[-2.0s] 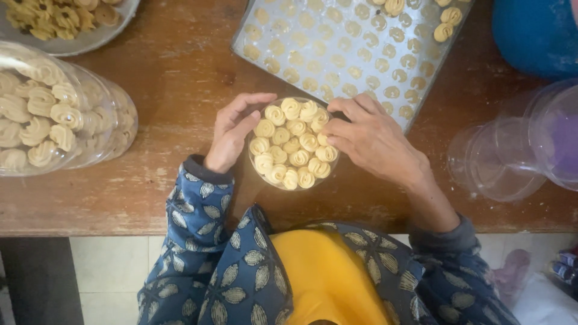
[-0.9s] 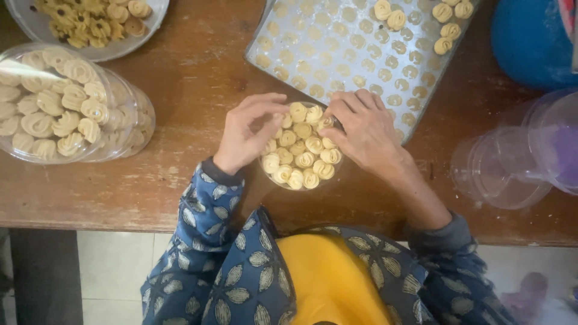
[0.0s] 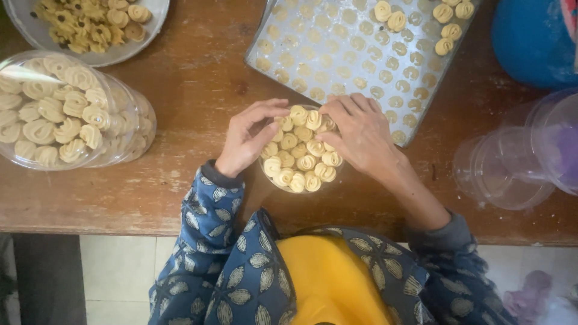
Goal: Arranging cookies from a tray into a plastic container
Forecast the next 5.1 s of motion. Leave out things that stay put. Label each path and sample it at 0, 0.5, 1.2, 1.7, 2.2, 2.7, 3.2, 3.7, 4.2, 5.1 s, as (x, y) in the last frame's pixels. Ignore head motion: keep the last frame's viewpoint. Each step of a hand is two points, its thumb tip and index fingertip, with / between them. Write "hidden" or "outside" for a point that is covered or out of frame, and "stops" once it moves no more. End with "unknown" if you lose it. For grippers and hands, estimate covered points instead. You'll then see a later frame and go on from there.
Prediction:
swirled butter cookie: (396, 21) (396, 21) (396, 21) (396, 21) (396, 21) (399, 29) (291, 151) (287, 149) stops
swirled butter cookie: (443, 46) (443, 46) (443, 46) (443, 46) (443, 46) (443, 46) (443, 46) (443, 46) (448, 37) (324, 131)
left hand: (277, 125)/(287, 113) (290, 133)/(296, 125) (306, 145)/(314, 135) (306, 142)/(313, 133) (276, 119)/(286, 100) (264, 119)/(278, 107) (263, 118)/(276, 104) (268, 120)/(279, 104) (275, 122)/(284, 108) (275, 126)/(281, 109)
right hand: (320, 135)/(324, 112) (323, 135)/(327, 119) (327, 129)/(330, 118) (325, 127)/(330, 119) (414, 32)/outside (401, 35)/(400, 24) (294, 153)/(287, 145) (288, 147)/(286, 147) (445, 43)/(449, 29) (328, 131)/(327, 132)

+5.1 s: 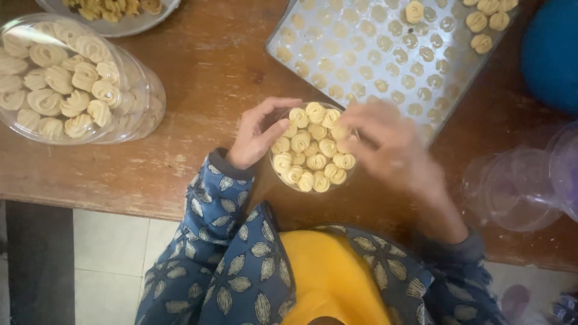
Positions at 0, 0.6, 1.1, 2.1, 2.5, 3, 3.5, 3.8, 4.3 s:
swirled butter cookie: (341, 132) (312, 136) (315, 131) stops
swirled butter cookie: (415, 12) (415, 12) (415, 12) (396, 24) (309, 158) (298, 162) (301, 163) (301, 162) (307, 160)
right hand: (345, 133)/(344, 133) (313, 145)/(309, 131) (307, 148)/(306, 141) (398, 35)/(396, 30) (315, 165)/(299, 155) (307, 166)/(290, 166) (310, 161)/(280, 157) (307, 159)/(280, 154) (388, 35)/(384, 23)

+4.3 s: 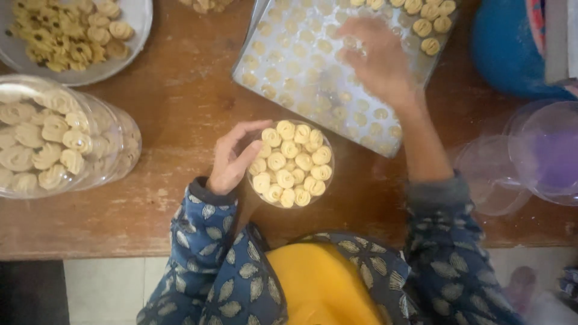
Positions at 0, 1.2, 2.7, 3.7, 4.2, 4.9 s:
swirled butter cookie: hidden outside outside (302, 160) (300, 172) (299, 174)
left hand: (260, 141)/(268, 126) (261, 141)/(269, 125) (258, 141)/(266, 126) (258, 142)/(266, 125) (263, 168)/(267, 160) (284, 189)/(283, 183)
right hand: (342, 54)/(336, 43) outside outside (299, 166)/(293, 152) (297, 182)/(287, 173) (296, 177)/(296, 166)

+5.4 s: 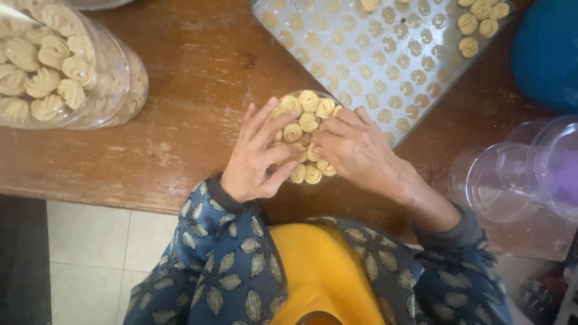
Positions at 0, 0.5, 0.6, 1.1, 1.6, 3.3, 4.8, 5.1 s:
swirled butter cookie: (369, 4) (369, 4) (368, 0) (337, 98) (320, 134) outside outside outside
left hand: (299, 163)/(298, 157) (297, 160)/(298, 158) (298, 161)/(300, 155) (303, 164)/(309, 150) (306, 164)/(312, 147) (305, 158)/(309, 148) (302, 157)/(302, 151) (302, 156)/(302, 150)
right hand: (314, 149)/(319, 148) (390, 9)/outside (386, 7)/outside (340, 101)/(335, 96) (325, 142)/(314, 131) (410, 3)/outside outside (397, 0)/outside

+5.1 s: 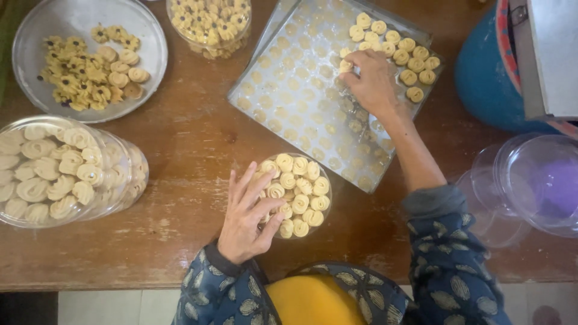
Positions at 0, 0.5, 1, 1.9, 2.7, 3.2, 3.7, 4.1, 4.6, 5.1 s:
small round clear plastic container: (291, 196) (291, 196) (291, 196) (291, 196) (291, 196) (291, 196) (291, 196) (291, 196) (281, 189) (271, 178)
swirled butter cookie: (346, 66) (319, 106) (288, 196) (288, 196) (292, 199) (291, 195) (301, 190) (284, 196) stops
left hand: (282, 212)/(283, 206) (282, 213)/(282, 204) (282, 211)/(281, 204) (281, 213)/(278, 208) (292, 207)/(288, 190) (293, 203)/(289, 189) (294, 200)/(288, 190) (259, 184)/(266, 159) (234, 184)/(246, 147) (215, 174)/(229, 145)
right hand: (343, 73)/(346, 64) (325, 116)/(321, 99) (291, 209)/(291, 196) (293, 204)/(296, 188) (295, 213)/(301, 197) (300, 211)/(307, 199) (302, 203)/(306, 196) (324, 179)/(320, 158) (316, 157)/(304, 144) (289, 145)/(276, 135)

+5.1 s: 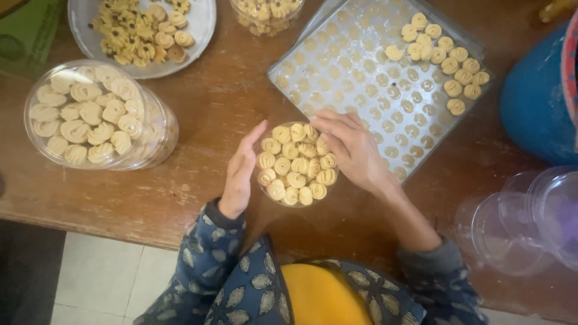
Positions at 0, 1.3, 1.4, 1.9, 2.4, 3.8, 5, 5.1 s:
left hand: (248, 150)/(263, 125) (314, 142)/(308, 126) (311, 140)/(305, 126) (317, 141)/(306, 125) (315, 144)/(309, 128) (271, 121)/(286, 117) (254, 128)/(278, 121) (241, 129)/(264, 119)
right hand: (323, 135)/(312, 122) (326, 150)/(323, 138) (325, 150)/(323, 138) (326, 151)/(326, 140) (326, 151)/(327, 141) (320, 141)/(315, 131) (202, 186)/(173, 128) (171, 156)/(118, 136)

